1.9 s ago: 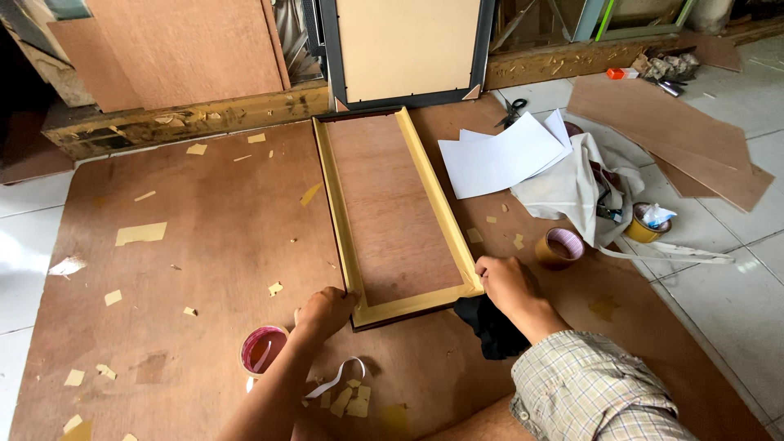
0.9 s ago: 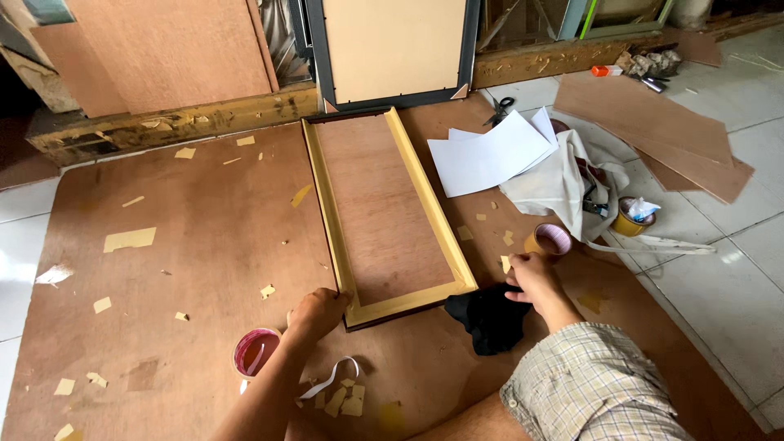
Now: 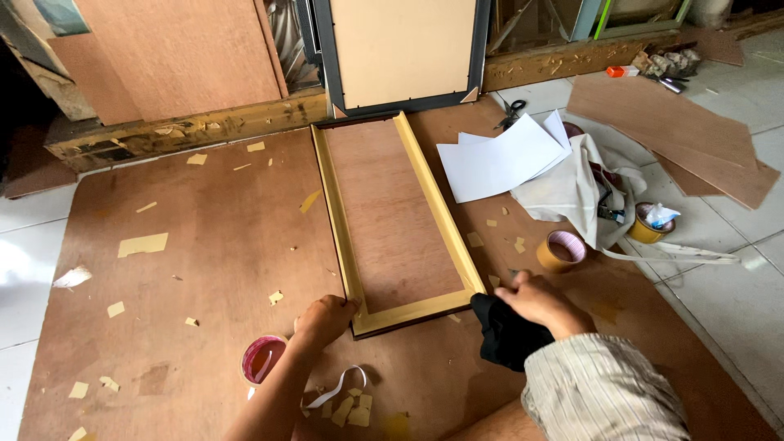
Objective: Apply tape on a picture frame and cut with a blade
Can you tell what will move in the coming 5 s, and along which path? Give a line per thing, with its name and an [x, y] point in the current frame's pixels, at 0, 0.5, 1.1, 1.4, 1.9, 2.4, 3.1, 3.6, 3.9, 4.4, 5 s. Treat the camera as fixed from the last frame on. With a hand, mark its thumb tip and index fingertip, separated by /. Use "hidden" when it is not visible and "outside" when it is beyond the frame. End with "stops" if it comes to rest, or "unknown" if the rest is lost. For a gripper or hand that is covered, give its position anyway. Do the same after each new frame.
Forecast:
black cloth: [507, 331] [492, 323] [416, 325] [421, 339] [407, 337] [406, 340] [405, 343] [400, 349] [404, 385] stops
left hand: [355, 303]/[351, 319] [355, 299]/[352, 315] [341, 300]/[346, 303] [348, 313]/[347, 301] [351, 321]/[345, 302] [346, 324]/[346, 303] [349, 323]/[346, 303] [349, 321]/[347, 297] [357, 316]/[355, 303] [361, 307]/[360, 302] [361, 306]/[361, 303]
right hand: [493, 303]/[518, 296] [460, 305]/[461, 302] [374, 322]/[368, 312] [377, 298]/[391, 297] [362, 316]/[360, 295] [361, 317]/[356, 296] [363, 311]/[358, 286] [358, 302]/[356, 281] [388, 289]/[390, 288] [515, 278]/[518, 265] [450, 259]/[454, 256]

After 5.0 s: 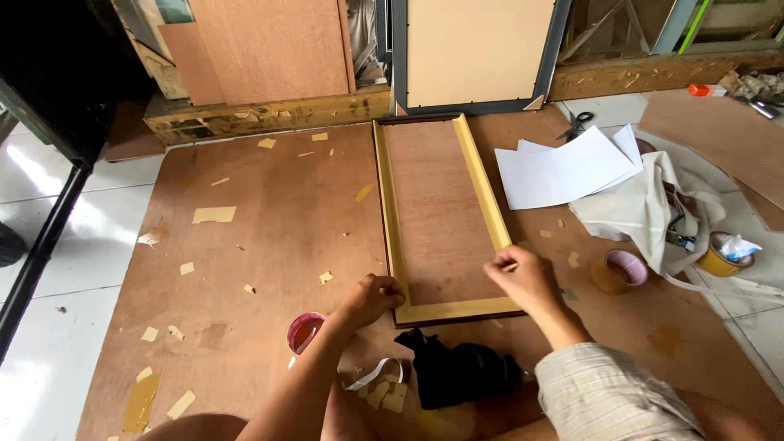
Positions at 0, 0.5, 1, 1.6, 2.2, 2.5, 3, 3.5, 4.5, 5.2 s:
black cloth: [459, 370] [459, 370] [459, 370] [459, 370] [459, 370] [459, 370] [459, 370] [459, 370] [463, 306] [504, 292]
small metal blade: [568, 294] [563, 291] [498, 300] [401, 313] [418, 311] [490, 312] [604, 313] stops
left hand: [402, 301]/[402, 298] [401, 303]/[401, 301] [402, 303]/[401, 300] [399, 301]/[401, 300] [401, 301]/[399, 298] [354, 257]/[354, 260] [351, 293]/[313, 266] [367, 267]/[351, 262] [403, 295]/[387, 306] [398, 287]/[384, 306]
right hand: [498, 266]/[501, 264] [562, 300]/[572, 284] [481, 266]/[483, 259] [406, 316]/[401, 314] [418, 311]/[416, 310] [462, 277]/[458, 269] [505, 261]/[507, 254] [446, 255]/[433, 258] [476, 314]/[457, 310] [501, 334]/[497, 313]

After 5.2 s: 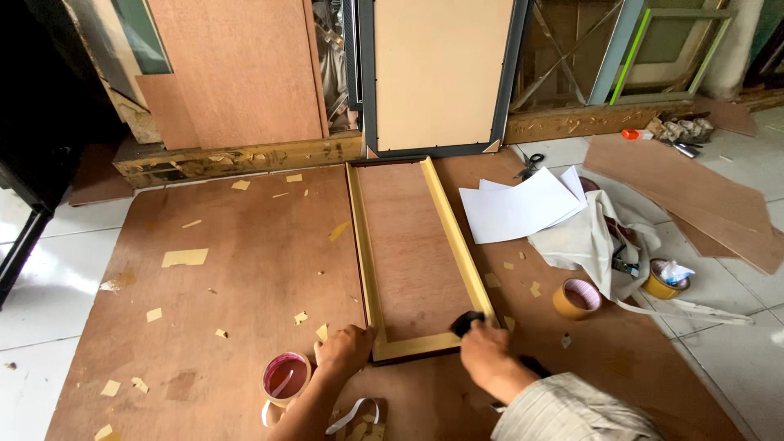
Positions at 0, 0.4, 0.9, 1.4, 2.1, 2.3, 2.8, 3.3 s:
wooden picture frame with taped edges: [418, 255] [416, 257] [417, 253] [416, 260] [417, 270] [408, 275] [392, 90] [389, 162]
black cloth: [472, 326] [475, 327] [383, 347] [600, 337] [600, 337] [600, 337] hidden hidden
left hand: [373, 325]/[360, 345] [370, 328]/[360, 351] [373, 326]/[360, 342] [376, 317]/[353, 303] [366, 298]/[369, 301] [355, 274]/[354, 303] [289, 210]/[277, 216] [252, 210]/[202, 202]
right hand: [474, 367]/[470, 346] [491, 351]/[477, 343] [404, 371]/[396, 369] [497, 280]/[507, 294] [471, 281]/[486, 280] [473, 279]/[486, 283] [465, 192]/[502, 144] [369, 79]/[417, 3]

